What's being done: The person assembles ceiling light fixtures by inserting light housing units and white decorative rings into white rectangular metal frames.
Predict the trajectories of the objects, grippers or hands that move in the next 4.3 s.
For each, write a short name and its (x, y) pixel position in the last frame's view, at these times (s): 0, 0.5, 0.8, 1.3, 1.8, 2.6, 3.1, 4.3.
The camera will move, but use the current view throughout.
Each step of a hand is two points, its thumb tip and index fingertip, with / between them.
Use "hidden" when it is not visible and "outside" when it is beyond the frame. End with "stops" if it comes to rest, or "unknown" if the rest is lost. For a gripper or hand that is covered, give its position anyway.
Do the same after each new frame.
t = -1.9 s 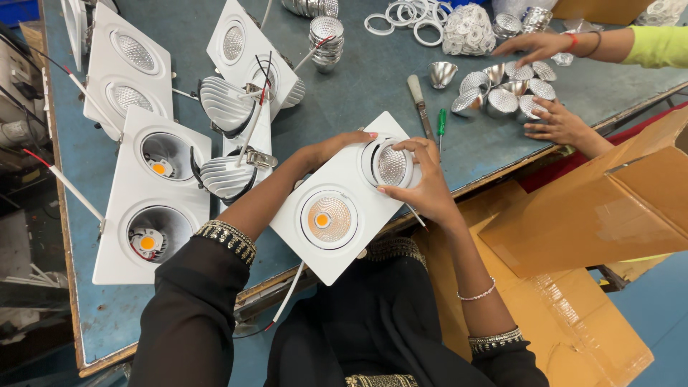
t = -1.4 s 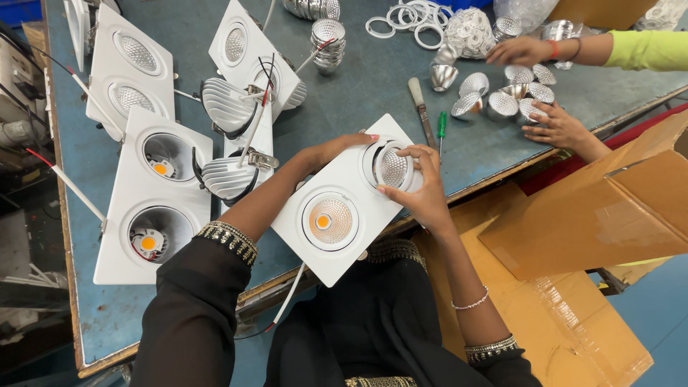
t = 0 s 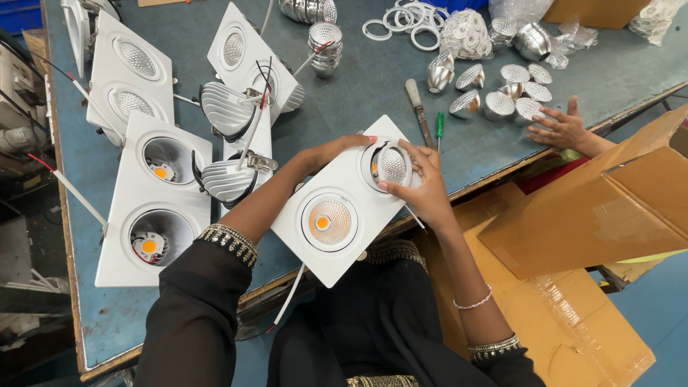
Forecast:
white plastic trim ring: (394, 166) (393, 165) (392, 164) (393, 165) (389, 159) (386, 161) (385, 160) (380, 159)
left hand: (372, 138)/(380, 160) (372, 138)/(378, 160) (373, 137)/(378, 160) (373, 141)/(374, 161) (375, 128)/(370, 141) (388, 164)/(373, 129) (381, 163)/(374, 128) (364, 116)/(382, 137)
right hand: (379, 188)/(397, 144) (378, 188)/(396, 147) (378, 186)/(396, 146) (377, 187)/(400, 139) (371, 182)/(400, 136) (370, 185)/(399, 137) (370, 184)/(399, 136) (365, 185)/(392, 138)

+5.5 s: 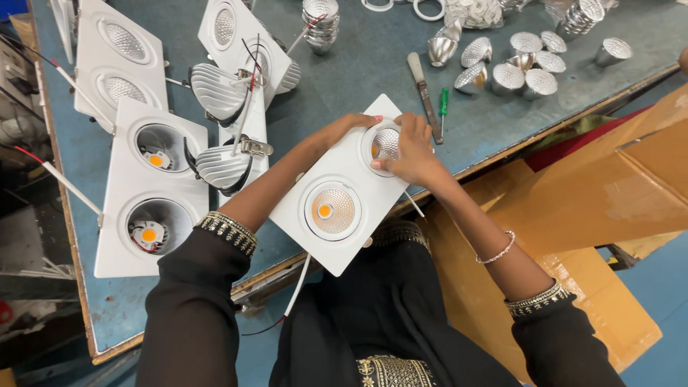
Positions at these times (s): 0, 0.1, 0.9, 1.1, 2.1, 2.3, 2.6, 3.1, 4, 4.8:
white double downlight fixture with reflectors: (353, 183) (353, 182) (360, 174) (360, 175) (359, 165) (377, 149) (387, 140) (367, 133) (368, 156) (391, 207)
white plastic trim ring: (385, 146) (385, 147) (387, 143) (387, 145) (372, 128) (374, 106) (369, 106) (348, 104) (346, 123) (362, 159)
left hand: (377, 121)/(385, 137) (378, 121)/(386, 137) (387, 118)/(363, 130) (390, 116)/(362, 128) (371, 119)/(355, 119) (367, 109)/(364, 120) (365, 113)/(371, 123) (370, 161)/(353, 139) (252, 243)/(255, 233) (374, 209)/(390, 203)
right hand: (373, 167)/(398, 123) (375, 168)/(397, 125) (400, 133)/(394, 116) (399, 132)/(394, 115) (383, 215)/(386, 200) (433, 184)/(422, 164) (434, 180)/(444, 156) (398, 171)/(435, 142) (402, 188)/(416, 168) (450, 255)/(462, 225)

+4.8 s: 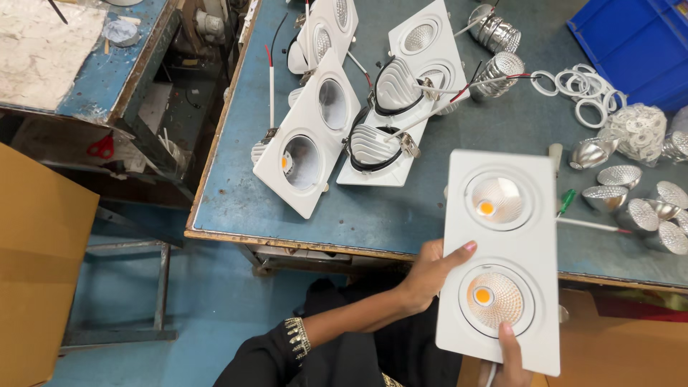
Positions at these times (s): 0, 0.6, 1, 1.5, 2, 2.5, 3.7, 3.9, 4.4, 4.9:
white double downlight fixture with reflectors: (499, 254) (116, 53) (112, 121) (249, 119) (275, 118) (283, 113) (263, 118) stops
white double downlight frame with bare LEDs: (312, 134) (312, 134) (318, 133) (362, 149) (357, 155) (357, 155) (357, 184) (347, 168) (429, 165) (429, 165)
white double downlight frame with finned housings: (390, 121) (390, 121) (390, 121) (390, 121) (390, 121) (420, 125) (537, 207) (554, 229) (473, 219) (452, 205)
white plastic trim ring: (498, 199) outside (97, 39) (262, 84) (286, 85) (291, 80) (272, 85) stops
left hand: (472, 246)/(483, 251) (72, 80)/(60, 28) (79, 125)/(80, 114) (243, 108)/(239, 106) (272, 94)/(269, 111) (249, 117)/(240, 114) (327, 181)/(314, 161) (313, 172)/(298, 153) (434, 224)/(423, 190) (410, 192)/(404, 173)
right hand: (505, 329)/(524, 311) (347, 226)/(358, 204) (291, 200)/(293, 180) (336, 213)/(347, 206) (428, 198)/(461, 189) (436, 160)/(437, 154) (570, 240)/(572, 228) (557, 250)/(567, 243) (398, 250)/(425, 220) (504, 216)/(500, 210)

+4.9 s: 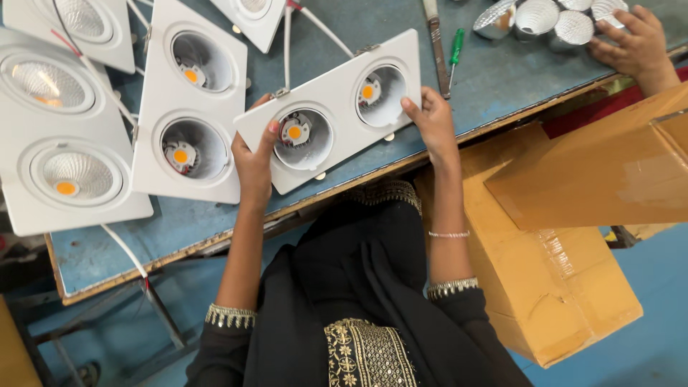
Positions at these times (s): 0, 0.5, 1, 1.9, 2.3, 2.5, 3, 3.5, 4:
white double downlight frame with finned housings: (338, 113) (339, 127) (350, 129) (354, 125) (353, 125) (353, 125) (359, 125) (355, 119) (352, 125)
silver reflector cup: (495, 19) (495, 19) (495, 19) (495, 19) (495, 19) (495, 19) (495, 19) (495, 19) (493, 38)
left hand: (276, 123)/(268, 103) (278, 138)/(272, 127) (280, 141)/(270, 130) (280, 143)/(272, 132) (280, 143)/(273, 133) (278, 142)/(271, 131) (280, 142)/(272, 131) (283, 140)/(276, 129) (287, 145)/(279, 133)
right hand: (403, 98)/(404, 91) (407, 121)/(424, 107) (351, 131)/(378, 109) (357, 124)/(378, 110) (352, 137)/(379, 115) (348, 136)/(370, 115) (358, 137)/(380, 117) (490, 37)/(521, 16) (478, 50)/(502, 16)

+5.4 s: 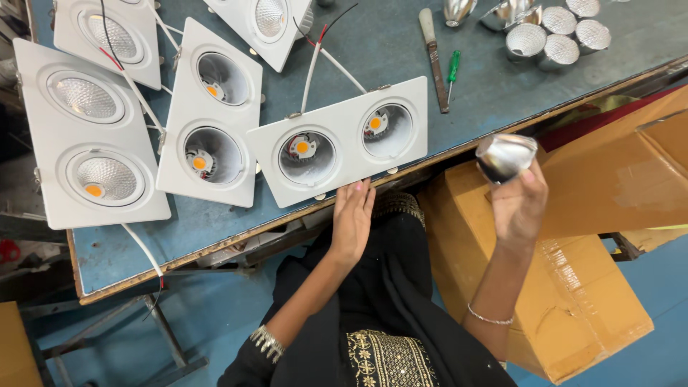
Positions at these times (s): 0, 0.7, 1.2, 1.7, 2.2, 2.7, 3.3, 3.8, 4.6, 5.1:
white double downlight frame with finned housings: (344, 143) (360, 106) (343, 119) (331, 116) (334, 115) (334, 115) (334, 116) (327, 111) (314, 106) (315, 105)
silver reflector cup: (505, 158) (504, 181) (353, 164) (312, 150) (315, 150) (314, 150) (311, 150) (305, 144) (284, 134) (282, 135)
left hand: (356, 187)/(354, 172) (332, 86)/(336, 91) (324, 90)/(318, 97) (295, 119)/(289, 131) (296, 120)/(293, 137) (296, 120)/(291, 137) (296, 120)/(293, 135) (288, 118)/(295, 133) (269, 117)/(280, 126) (275, 118)/(288, 132)
right hand: (529, 171)/(514, 138) (526, 199)/(510, 159) (357, 189)/(370, 138) (311, 179)/(324, 129) (304, 175)/(329, 134) (313, 169)/(329, 136) (316, 182)/(327, 134) (309, 175)/(321, 127) (306, 167)/(297, 125) (311, 165)/(298, 123)

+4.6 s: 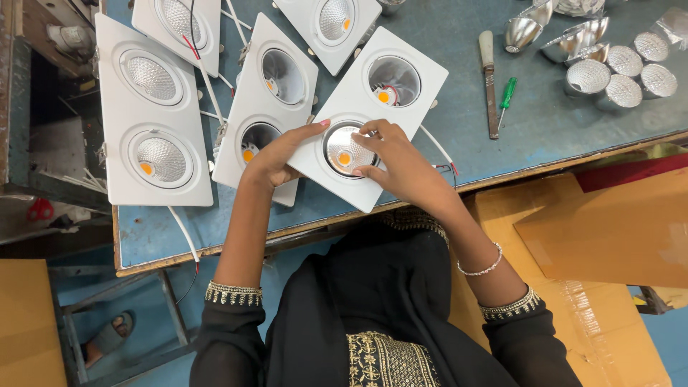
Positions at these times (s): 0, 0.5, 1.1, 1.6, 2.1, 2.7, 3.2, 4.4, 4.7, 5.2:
white double downlight frame with finned housings: (369, 116) (369, 116) (369, 118) (360, 150) (351, 169) (354, 142) (363, 139) (368, 141) stops
silver reflector cup: (350, 149) (349, 150) (351, 151) (341, 183) (328, 201) (334, 174) (343, 174) (349, 175) stops
white plastic trim ring: hidden hidden hidden hidden hidden (448, 71) (460, 149) (471, 120) (369, 174) (352, 177)
bunch of white plastic rings: hidden hidden outside outside outside (435, 12) (437, 35) stops
left hand: (324, 123)/(329, 131) (329, 125)/(334, 137) (328, 122)/(330, 137) (313, 151)/(301, 162) (303, 170)/(299, 173) (310, 144)/(309, 157) (319, 148)/(318, 156) (328, 146)/(326, 165) (327, 145)/(327, 167) (327, 150)/(331, 150)
right hand: (355, 179)/(352, 135) (360, 177)/(353, 133) (400, 94)/(407, 70) (480, 8)/outside outside (422, 48)/(424, 30) (463, 131)/(461, 132) (456, 151)/(483, 91) (365, 216)/(354, 138) (353, 217)/(341, 142)

